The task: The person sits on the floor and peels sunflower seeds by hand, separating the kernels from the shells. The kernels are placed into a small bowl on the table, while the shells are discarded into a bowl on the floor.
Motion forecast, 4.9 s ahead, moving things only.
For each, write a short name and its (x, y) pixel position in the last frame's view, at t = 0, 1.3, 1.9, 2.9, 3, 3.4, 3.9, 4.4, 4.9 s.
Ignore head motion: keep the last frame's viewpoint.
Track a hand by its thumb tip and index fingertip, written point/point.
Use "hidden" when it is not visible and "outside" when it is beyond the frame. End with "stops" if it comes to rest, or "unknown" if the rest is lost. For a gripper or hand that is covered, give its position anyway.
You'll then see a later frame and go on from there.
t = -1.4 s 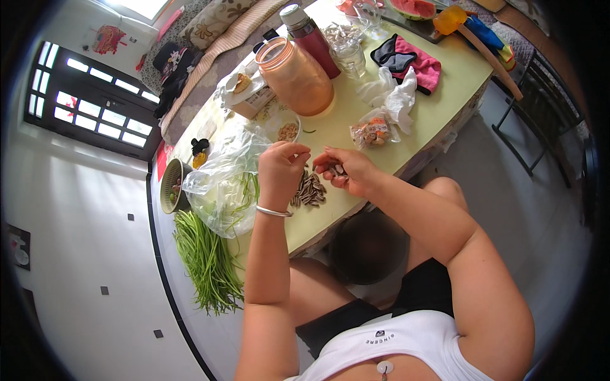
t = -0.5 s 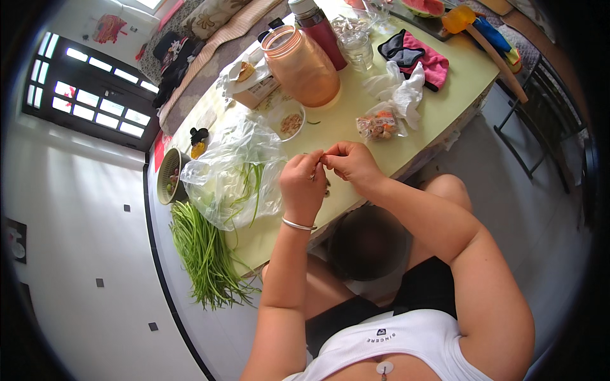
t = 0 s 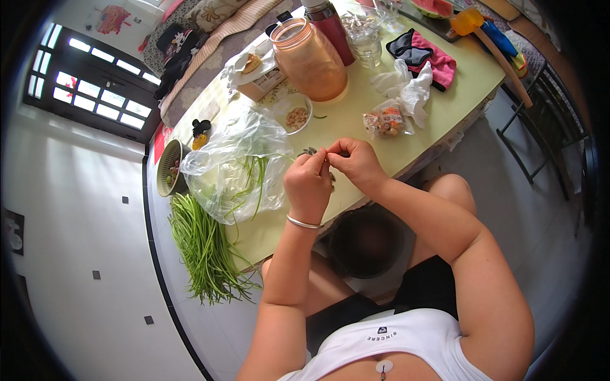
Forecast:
sunflower seed: hidden hidden hidden hidden hidden (313, 142) (327, 152) (326, 157) (324, 162)
left hand: (326, 160)/(326, 152) (320, 157)/(319, 152) (322, 157)/(320, 156) (304, 140)/(306, 137) (307, 148)/(310, 148) (311, 145)/(313, 141) (323, 159)/(324, 152) (325, 165)/(324, 157) (320, 165)/(319, 158)
right hand: (328, 156)/(328, 158) (339, 153)/(336, 151) (327, 164)/(326, 160) (339, 138)/(340, 141) (337, 139)/(339, 142) (334, 146)/(333, 146) (329, 156)/(329, 159) (328, 161)/(330, 163) (329, 163)/(329, 162)

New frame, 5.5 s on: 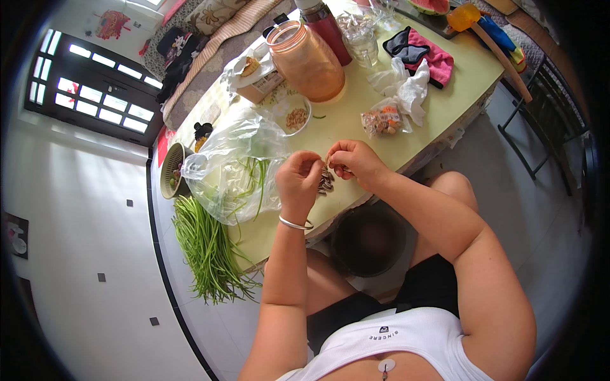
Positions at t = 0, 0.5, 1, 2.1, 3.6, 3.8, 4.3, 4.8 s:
handful of sunflower seed shells: (346, 170) (346, 156) (349, 155) hidden hidden hidden hidden (344, 170)
sunflower seed: hidden hidden (318, 166) (327, 157) (326, 159) (324, 160) (324, 158) (320, 159)
left hand: (317, 161)/(317, 159) (278, 128)/(278, 124) (318, 167)/(321, 159) (328, 161)/(326, 155) (327, 165)/(324, 159) (321, 164)/(321, 158) (322, 164)/(322, 156) (317, 159)/(316, 158)
right hand: (331, 159)/(329, 159) (338, 144)/(330, 145) (339, 138)/(334, 146) (328, 157)/(328, 159) (329, 160)/(330, 164) (328, 161)/(330, 164) (331, 161)/(332, 163) (335, 159)/(327, 157)

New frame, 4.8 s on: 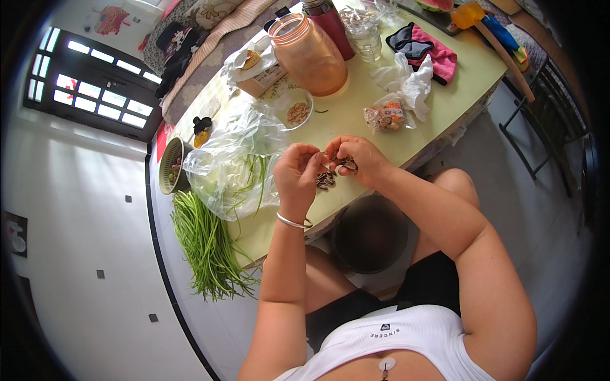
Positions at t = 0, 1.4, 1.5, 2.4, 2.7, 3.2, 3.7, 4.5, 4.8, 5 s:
handful of sunflower seed shells: (347, 165) (349, 153) (347, 154) hidden hidden (348, 166) (348, 151) hidden hidden hidden
left hand: (320, 153)/(319, 153) (324, 155)/(324, 151) (324, 152)/(323, 148) (328, 159)/(327, 149) (322, 160)/(321, 150) (324, 156)/(320, 151) (278, 116)/(276, 113) (318, 150)/(318, 147) (327, 154)/(326, 148) (329, 156)/(329, 150)
right hand: (338, 153)/(330, 152) (339, 137)/(338, 142) (337, 140)/(336, 144) (333, 152)/(332, 154) (329, 155)/(329, 154) (337, 157)/(327, 154) (338, 136)/(333, 142) (330, 151)/(329, 152) stops

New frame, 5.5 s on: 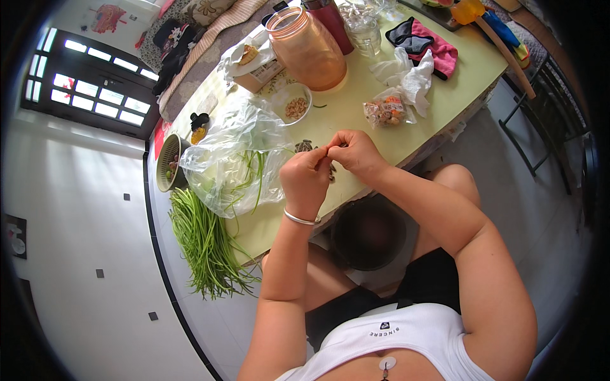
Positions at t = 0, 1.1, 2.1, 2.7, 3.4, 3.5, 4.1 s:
handful of sunflower seed shells: hidden (345, 158) hidden (343, 161) (353, 148) (353, 147) hidden
left hand: (329, 156)/(326, 150) (320, 155)/(320, 146) (324, 153)/(325, 147) (324, 154)/(321, 152) (309, 145)/(309, 138) (317, 154)/(318, 146) (325, 151)/(325, 145)
right hand: (328, 153)/(329, 154) (332, 148)/(332, 149) (330, 150)/(329, 152) (330, 151)/(328, 151) (340, 138)/(336, 137) (340, 138)/(336, 137) (329, 150)/(329, 152)

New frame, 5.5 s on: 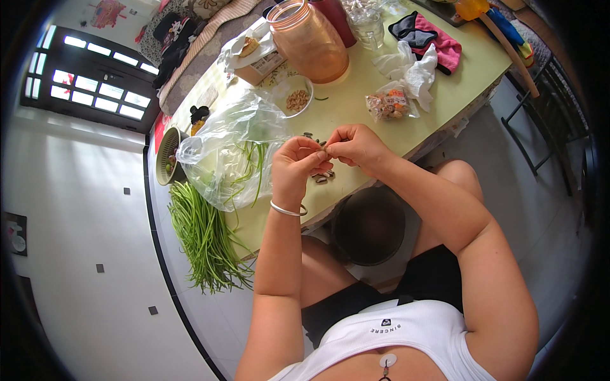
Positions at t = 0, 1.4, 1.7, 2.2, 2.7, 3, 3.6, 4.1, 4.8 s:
small handful of sunflower seed shells: hidden hidden hidden hidden hidden hidden (337, 151) (347, 138) hidden
left hand: (321, 152)/(318, 145) (303, 131)/(302, 126) (317, 143)/(319, 139) (328, 142)/(326, 134) (330, 146)/(330, 138) (325, 148)/(321, 144) (322, 145)/(321, 140) (304, 128)/(304, 121) (330, 138)/(329, 135)
right hand: (330, 151)/(332, 151) (356, 240)/(355, 240) (337, 200)/(338, 200) (334, 137)/(332, 140) (333, 143)/(333, 144) (332, 145)/(332, 147) (335, 139)/(328, 144) (341, 125)/(336, 132) (334, 138)/(334, 142)

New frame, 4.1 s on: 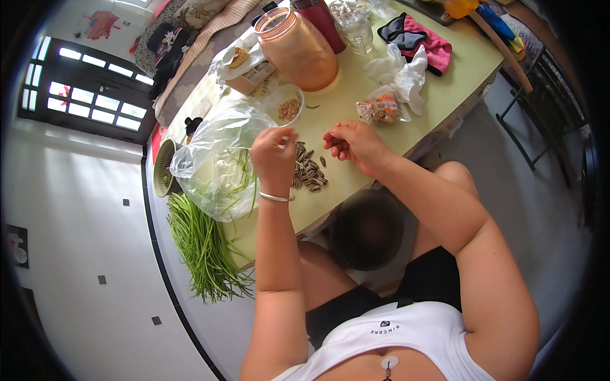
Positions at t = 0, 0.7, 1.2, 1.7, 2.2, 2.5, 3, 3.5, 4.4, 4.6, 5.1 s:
small handful of sunflower seed shells: (338, 145) hidden hidden hidden (335, 145) (338, 142) hidden hidden hidden hidden (330, 158)
left hand: (295, 137)/(294, 131) (321, 146)/(320, 144) (321, 157)/(318, 146) (313, 150)/(311, 148) (287, 132)/(287, 126) (294, 136)/(292, 131) (310, 151)/(311, 148) (320, 156)/(320, 146) (312, 155)/(306, 147) (311, 152)/(307, 144) (313, 148)/(311, 144)
right hand: (332, 132)/(327, 139) (325, 146)/(325, 150) (325, 150)/(326, 152) (328, 148)/(323, 149) (329, 131)/(325, 139) (330, 129)/(329, 136) (322, 145)/(321, 148) (323, 150)/(321, 151) (319, 151)/(319, 151) (324, 146)/(322, 147) (325, 133)/(317, 148)

